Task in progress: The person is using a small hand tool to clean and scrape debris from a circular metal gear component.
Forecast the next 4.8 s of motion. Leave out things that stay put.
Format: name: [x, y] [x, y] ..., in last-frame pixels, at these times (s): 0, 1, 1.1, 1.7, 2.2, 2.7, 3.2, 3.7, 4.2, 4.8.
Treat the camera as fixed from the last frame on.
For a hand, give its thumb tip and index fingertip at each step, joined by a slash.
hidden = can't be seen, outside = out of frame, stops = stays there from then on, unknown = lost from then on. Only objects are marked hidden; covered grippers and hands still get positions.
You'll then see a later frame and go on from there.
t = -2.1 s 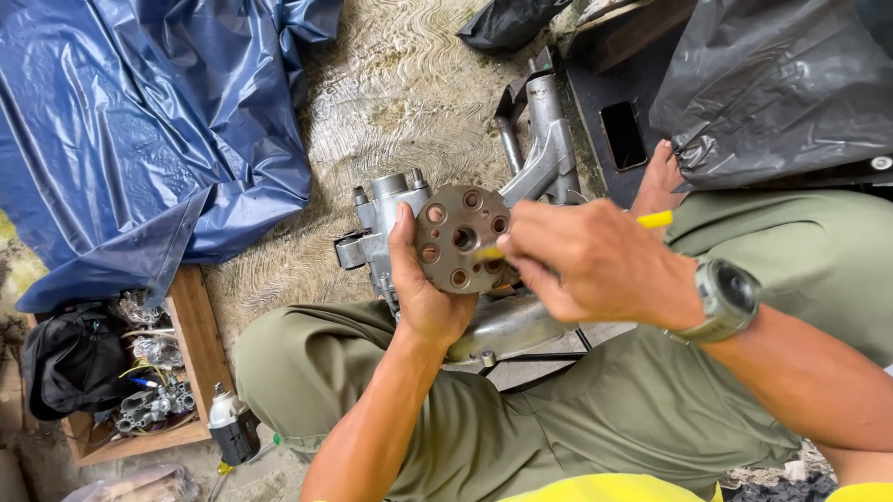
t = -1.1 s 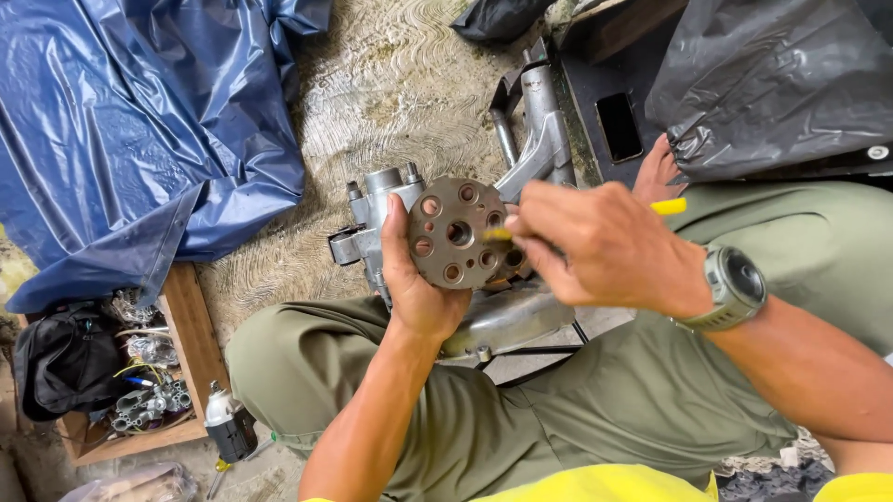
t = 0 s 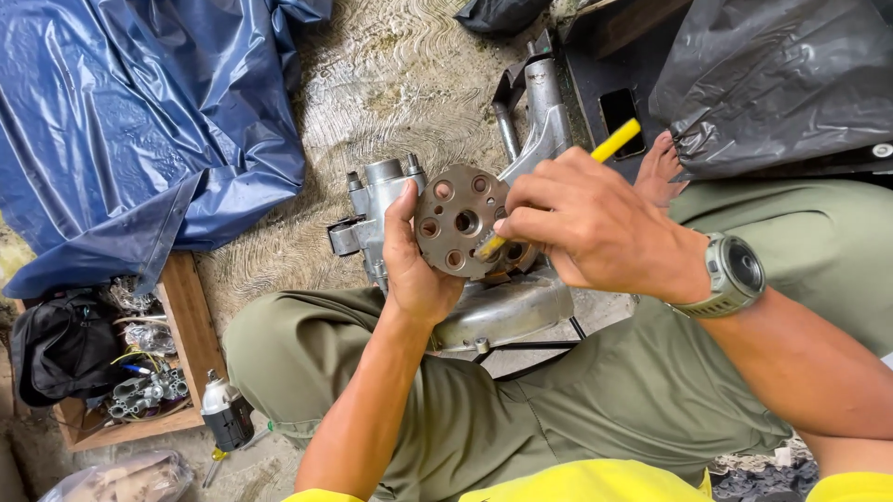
round metal gear plate with holes: [466, 222] [445, 213] [442, 215] [433, 211] [430, 210] [428, 212] [437, 207] [472, 224] [462, 224] [467, 230]
yellow-handled scraping tool: [495, 243] [509, 208] [498, 234] [500, 208] [494, 218] [520, 171] [520, 181] [511, 181] stops
left hand: [402, 189]/[460, 178] [373, 185]/[440, 166] [373, 187]/[431, 172] [363, 188]/[415, 171] [355, 188]/[410, 169] [355, 188]/[408, 167] [364, 189]/[406, 175] [405, 198]/[472, 181] [392, 200]/[457, 173] [395, 202]/[466, 174]
right hand: [532, 222]/[512, 222] [530, 213]/[532, 210] [525, 226]/[526, 222] [521, 217]/[522, 217] [518, 228]/[521, 228] [543, 179]/[547, 182] [532, 194]/[540, 184] [524, 198]/[547, 199] [517, 197]/[539, 209] [516, 193]/[532, 209]

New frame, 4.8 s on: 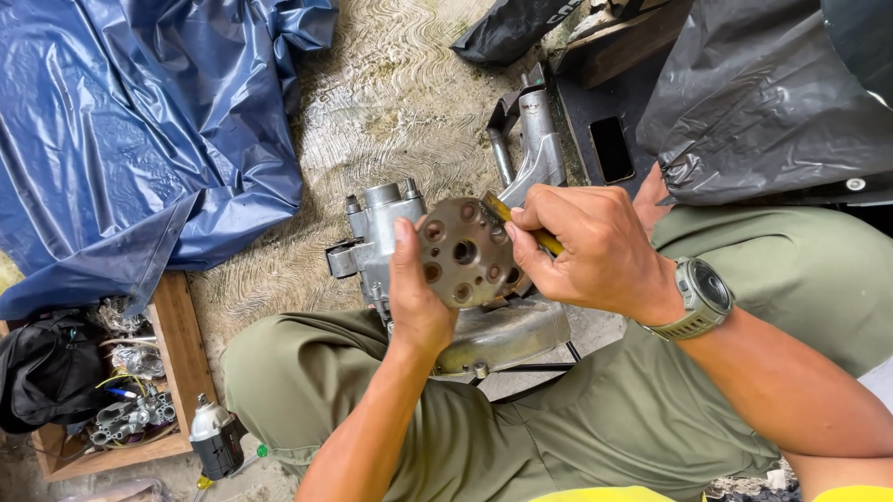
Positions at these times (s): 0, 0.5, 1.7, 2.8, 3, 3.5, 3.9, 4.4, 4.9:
round metal gear plate with holes: [465, 252] [483, 260] [485, 261] [482, 245] [488, 241] [494, 247] [498, 251] stops
yellow-handled scraping tool: [505, 212] [504, 214] [490, 228] [531, 174] [517, 175] [497, 205] [495, 238] [503, 237] [501, 232]
left hand: [396, 225]/[464, 199] [417, 228]/[484, 222] [427, 237]/[492, 246] [414, 228]/[468, 210] [419, 227]/[461, 214] [435, 246]/[482, 215] [448, 246]/[490, 214] [442, 265]/[497, 214] [436, 264]/[496, 223]
right hand: [512, 218]/[527, 234] [512, 219]/[529, 237] [502, 230]/[515, 248] [530, 185]/[541, 195] [527, 181]/[526, 181] [511, 216]/[515, 210] [517, 220]/[528, 225] [527, 220]/[535, 221] [525, 215]/[534, 218]

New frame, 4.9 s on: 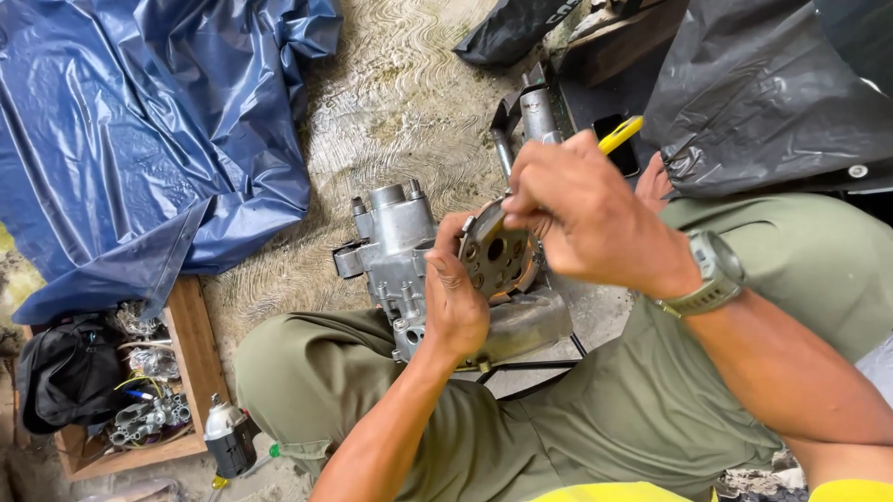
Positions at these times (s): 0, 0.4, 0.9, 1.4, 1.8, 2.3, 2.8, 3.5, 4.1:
yellow-handled scraping tool: [495, 230] [490, 241] [486, 247] [490, 241] [498, 218] [500, 219] [496, 229] [490, 239] [497, 219]

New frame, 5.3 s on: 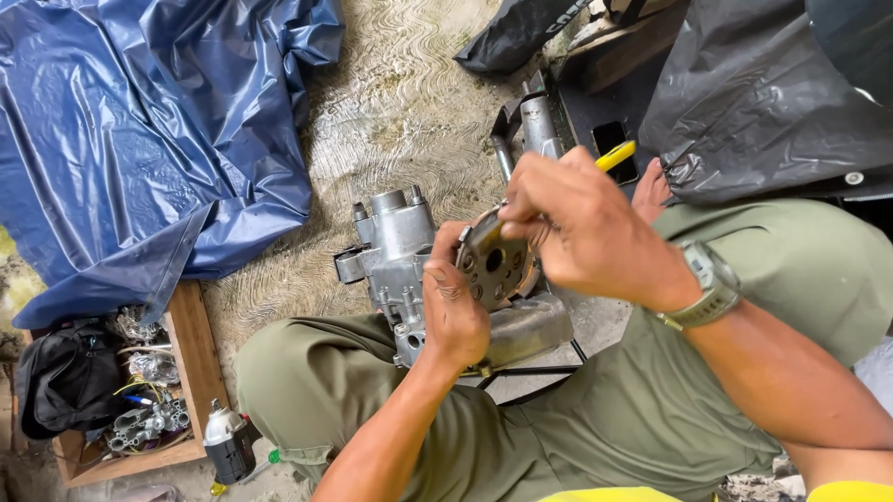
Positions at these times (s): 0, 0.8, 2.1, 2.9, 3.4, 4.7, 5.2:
round metal gear plate with holes: [494, 259] [494, 259] [491, 260] [485, 262] [475, 269] [498, 311] [478, 315]
yellow-handled scraping tool: [493, 236] [501, 223] [497, 227] [523, 197] [533, 183] [592, 312] [571, 325]
left hand: [429, 269]/[489, 231] [435, 269]/[494, 232] [431, 266]/[492, 229] [403, 249]/[471, 226] [386, 253]/[456, 232] [435, 295]/[476, 283] [401, 307]/[466, 268]
right hand: [519, 222]/[522, 221] [524, 220]/[526, 218] [521, 222]/[525, 221] [538, 195]/[546, 187] [548, 197]/[551, 189] [573, 311]/[561, 305] [555, 328]/[548, 325]

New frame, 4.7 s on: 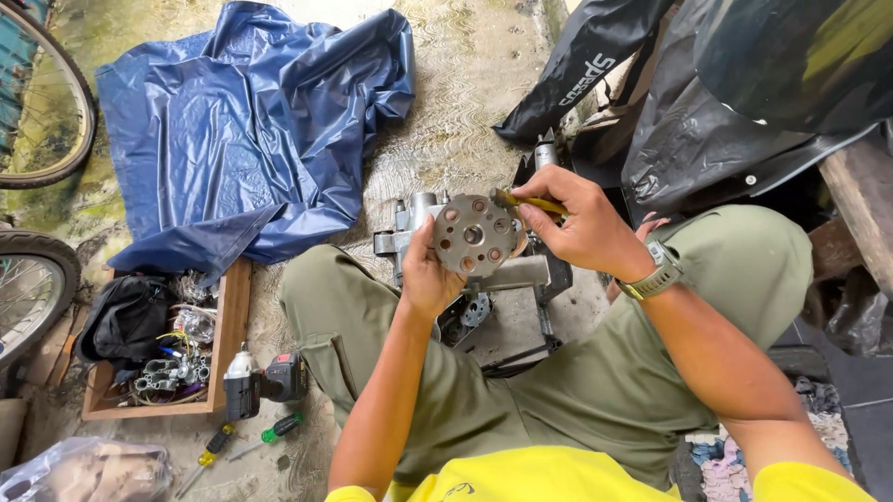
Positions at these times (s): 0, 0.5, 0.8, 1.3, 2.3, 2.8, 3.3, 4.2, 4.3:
round metal gear plate with holes: [473, 234] [456, 227] [462, 233] [459, 241] [457, 234] [455, 233] [457, 207] [446, 109] [444, 101]
yellow-handled scraping tool: [537, 204] [522, 218] [489, 219] [490, 222] [489, 215] [491, 216] [500, 180] [527, 37] [546, 16]
left hand: [424, 214]/[458, 208] [396, 206]/[450, 185] [405, 217]/[453, 192] [401, 222]/[447, 195] [400, 213]/[447, 187] [396, 212]/[444, 189] [400, 178]/[452, 157] [399, 71]/[452, 60] [397, 67]/[451, 53]
right hand: [523, 203]/[514, 196] [510, 220]/[504, 216] [502, 226]/[502, 229] [505, 226]/[509, 234] [504, 223]/[509, 230] [506, 224]/[512, 230] [516, 191]/[525, 198] [539, 56]/[534, 36] [556, 36]/[553, 16]

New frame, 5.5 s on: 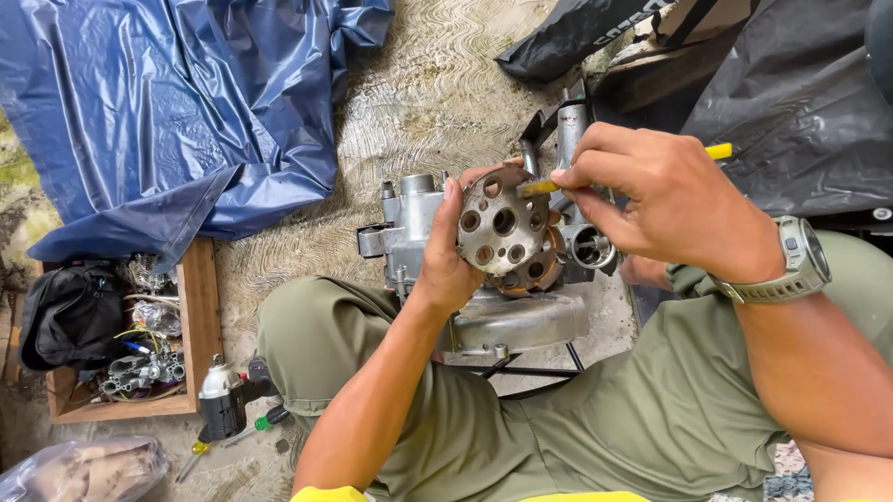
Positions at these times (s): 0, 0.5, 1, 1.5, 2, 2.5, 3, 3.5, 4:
round metal gear plate with holes: [502, 220] [508, 231] [500, 243] [504, 247] [500, 247] [503, 247] [511, 252] stops
yellow-handled scraping tool: [546, 185] [545, 206] [541, 216] [545, 219] [535, 219] [529, 231] [533, 231] [521, 238] [522, 235]
left hand: [450, 184]/[511, 169] [453, 195]/[511, 179] [444, 208]/[500, 193] [447, 209]/[507, 195] [440, 209]/[505, 193] [446, 215]/[508, 199] [450, 220]/[508, 202] stops
right hand: [579, 201]/[568, 185] [573, 217]/[575, 209] [569, 223]/[571, 213] [572, 223]/[576, 217] [564, 228]/[569, 219] [555, 243]/[559, 233] [558, 241]/[567, 235] [548, 251]/[552, 242] [545, 252]/[551, 246]

